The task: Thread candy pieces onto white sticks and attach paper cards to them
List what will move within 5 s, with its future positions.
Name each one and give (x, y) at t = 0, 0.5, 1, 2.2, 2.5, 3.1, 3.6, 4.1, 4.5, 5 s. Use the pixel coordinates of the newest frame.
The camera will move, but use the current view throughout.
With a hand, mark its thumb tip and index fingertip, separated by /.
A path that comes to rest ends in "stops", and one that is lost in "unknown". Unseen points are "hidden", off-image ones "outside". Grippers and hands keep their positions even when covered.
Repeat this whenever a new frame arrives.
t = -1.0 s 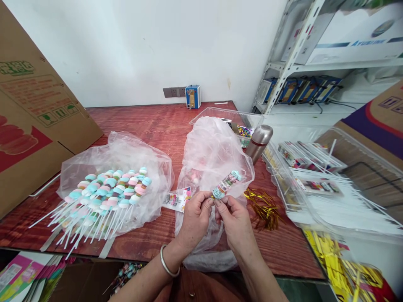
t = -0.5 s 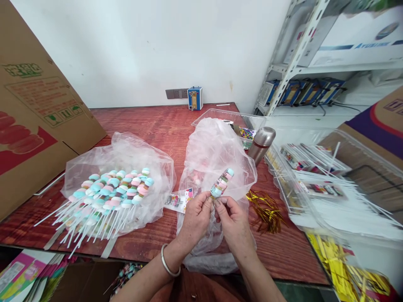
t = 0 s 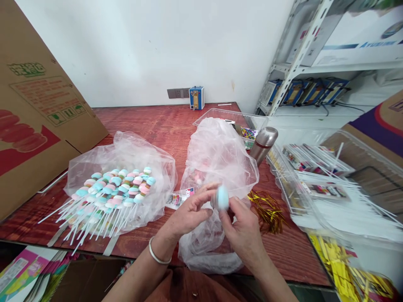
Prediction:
wrapped candy skewer: (222, 200) (207, 217) (213, 206) hidden hidden hidden hidden hidden hidden hidden
clear printed candy wrapper: hidden hidden hidden (198, 188) (200, 193) (196, 190) (195, 194) stops
left hand: (217, 210)/(226, 197) (212, 209)/(226, 214) (211, 221)/(223, 205) (195, 188)/(198, 185) (199, 188)/(197, 191) (194, 188)/(195, 191) (194, 190)/(195, 190) (193, 189)/(194, 189) (200, 193)/(200, 189) (198, 192)/(198, 194)
right hand: (223, 205)/(221, 211) (221, 225)/(217, 232) (213, 228)/(214, 236) (204, 188)/(204, 192) (210, 194)/(215, 205) (218, 205)/(212, 197) (212, 203)/(208, 198) (212, 206)/(208, 197) (211, 203)/(204, 204) (199, 207)/(199, 198)

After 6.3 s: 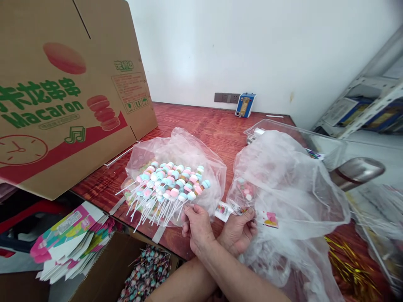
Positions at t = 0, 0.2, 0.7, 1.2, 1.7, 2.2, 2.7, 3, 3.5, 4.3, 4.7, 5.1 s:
clear printed candy wrapper: (255, 215) (257, 214) (254, 214) (241, 207) (252, 215) (257, 221) (253, 208) (254, 208) (255, 208) (265, 210) (266, 209) (274, 211)
pastel macaron candy skewer: (198, 189) (199, 191) (201, 188) (256, 202) (303, 247) (294, 257) (275, 237) (275, 234) (271, 234) (276, 227) (275, 227) (278, 219)
left hand: (255, 209)/(250, 211) (256, 210)/(251, 212) (254, 209)/(249, 210) (250, 207)/(247, 208) (254, 209)/(250, 212) (262, 217)/(258, 215) (260, 203)/(260, 203) (263, 205)/(263, 207) (261, 202)/(261, 205) (271, 208)/(275, 217) (266, 203)/(275, 211) (276, 206)/(280, 209)
right hand: (184, 204)/(186, 210) (182, 202)/(185, 207) (187, 198)/(188, 201) (279, 234)/(271, 226) outside/(342, 280) outside/(336, 289) (315, 275)/(300, 283) (305, 278)/(298, 280) (300, 273)/(295, 286) (294, 260)/(286, 264) (297, 263)/(287, 277) (297, 251)/(283, 261)

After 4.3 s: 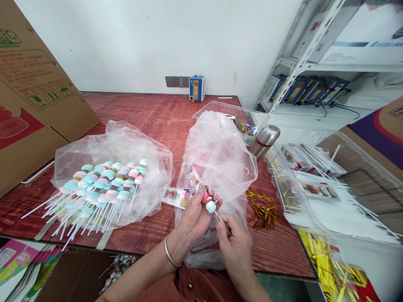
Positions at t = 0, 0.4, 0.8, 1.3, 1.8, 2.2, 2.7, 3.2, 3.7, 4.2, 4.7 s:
clear printed candy wrapper: (198, 186) (198, 185) (204, 185) (200, 187) (204, 185) (200, 190) (207, 184) (210, 193) (229, 206) (221, 196) (233, 193)
pastel macaron candy skewer: (207, 198) (205, 198) (208, 191) (205, 197) (205, 185) (200, 190) (207, 184) (210, 193) (229, 206) (221, 196) (233, 193)
gold twist tie: hidden hidden hidden hidden hidden hidden hidden hidden hidden (257, 199) (222, 198)
left hand: (202, 183)/(206, 190) (198, 180)/(206, 185) (203, 181)/(211, 182) (206, 180)/(208, 179) (214, 186)/(217, 184) (219, 197)/(227, 194) (218, 197)/(222, 196) (222, 217)/(223, 215) (231, 219)/(231, 216) (212, 201)/(215, 204) (216, 196)/(223, 191)
right hand: (218, 219)/(214, 224) (216, 222)/(213, 234) (219, 212)/(213, 222) (220, 217)/(218, 228) (220, 215)/(215, 211) (223, 205)/(219, 200) (221, 206)/(219, 210) (220, 219)/(218, 228) (258, 207)/(256, 207) (263, 201)/(260, 208) (229, 203)/(227, 215)

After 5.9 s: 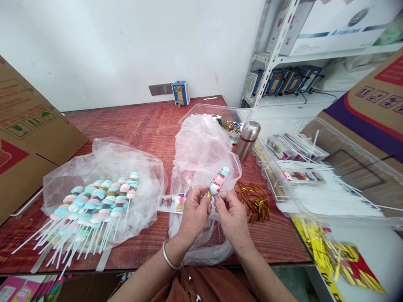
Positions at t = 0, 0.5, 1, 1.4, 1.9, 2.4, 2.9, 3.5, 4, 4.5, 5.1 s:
clear printed candy wrapper: (219, 181) (223, 183) (220, 180) (213, 208) (199, 212) (196, 220) outside hidden hidden hidden hidden
pastel macaron candy skewer: (219, 181) (223, 183) (220, 180) (213, 208) (198, 209) (194, 218) outside hidden hidden hidden hidden
gold twist tie: (210, 196) (211, 194) (214, 196) (219, 205) (210, 232) (200, 231) outside hidden hidden hidden hidden
clear printed candy wrapper: hidden hidden hidden hidden hidden hidden hidden (174, 204) (172, 203) (178, 197) (171, 201)
left hand: (212, 194)/(212, 193) (209, 197)/(216, 198) (215, 195)/(215, 186) (203, 208)/(223, 215) (209, 210)/(223, 208) (196, 226)/(207, 207) outside (135, 252)/(154, 240) (181, 222)/(184, 226) (183, 199)/(186, 194) (174, 198)/(174, 198)
right hand: (216, 196)/(214, 201) (212, 195)/(212, 200) (215, 195)/(217, 202) (225, 200)/(221, 202) (215, 226)/(208, 233) (198, 238)/(199, 245) outside (183, 201)/(182, 192) (182, 194)/(178, 193) (190, 191)/(189, 197) (184, 201)/(192, 209)

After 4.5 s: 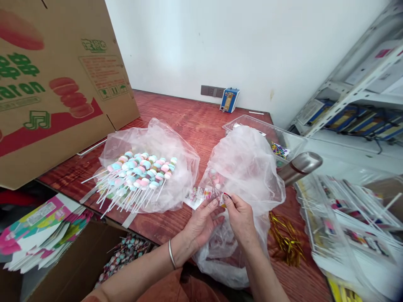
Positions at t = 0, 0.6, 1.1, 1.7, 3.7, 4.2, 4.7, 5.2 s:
clear printed candy wrapper: (213, 196) (208, 198) (204, 203) (204, 203) (194, 198) (210, 203) stops
pastel macaron candy skewer: hidden hidden hidden hidden (191, 165) (248, 225) (247, 228) (246, 230)
left hand: (216, 200)/(217, 197) (211, 196)/(207, 196) (201, 188)/(199, 194) (203, 190)/(201, 196) (204, 198)/(201, 202) (211, 199)/(208, 202) (213, 202)/(211, 202) (215, 203)/(211, 200)
right hand: (225, 196)/(219, 201) (219, 203)/(222, 214) (218, 199)/(222, 217) (217, 215)/(212, 205) (213, 202)/(207, 194) (278, 266)/(267, 252) (279, 269)/(267, 256) (279, 275)/(268, 257)

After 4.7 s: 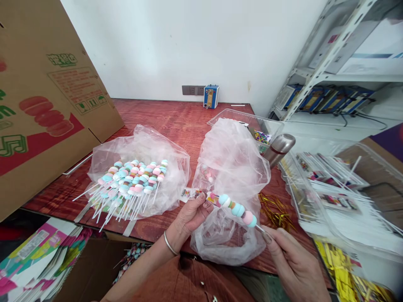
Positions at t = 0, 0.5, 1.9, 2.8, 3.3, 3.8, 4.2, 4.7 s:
clear printed candy wrapper: (204, 197) (203, 196) (213, 193) (216, 193) (215, 190) (215, 188) (215, 185) (217, 185)
pastel macaron candy skewer: (238, 211) (237, 212) (238, 219) (244, 213) (230, 210) (228, 206) (226, 204) (226, 199)
left hand: (206, 194)/(204, 195) (208, 194)/(204, 193) (218, 188)/(218, 191) (222, 188)/(221, 190) (220, 183)/(221, 186) (222, 182)/(222, 187) (220, 179)/(221, 186) (219, 179)/(226, 188)
right hand: (267, 238)/(257, 230) (267, 243)/(258, 231) (265, 235)/(263, 245) (271, 237)/(266, 241) (253, 231)/(244, 241) (242, 233)/(239, 238) (238, 227)/(234, 238) (240, 216)/(237, 231)

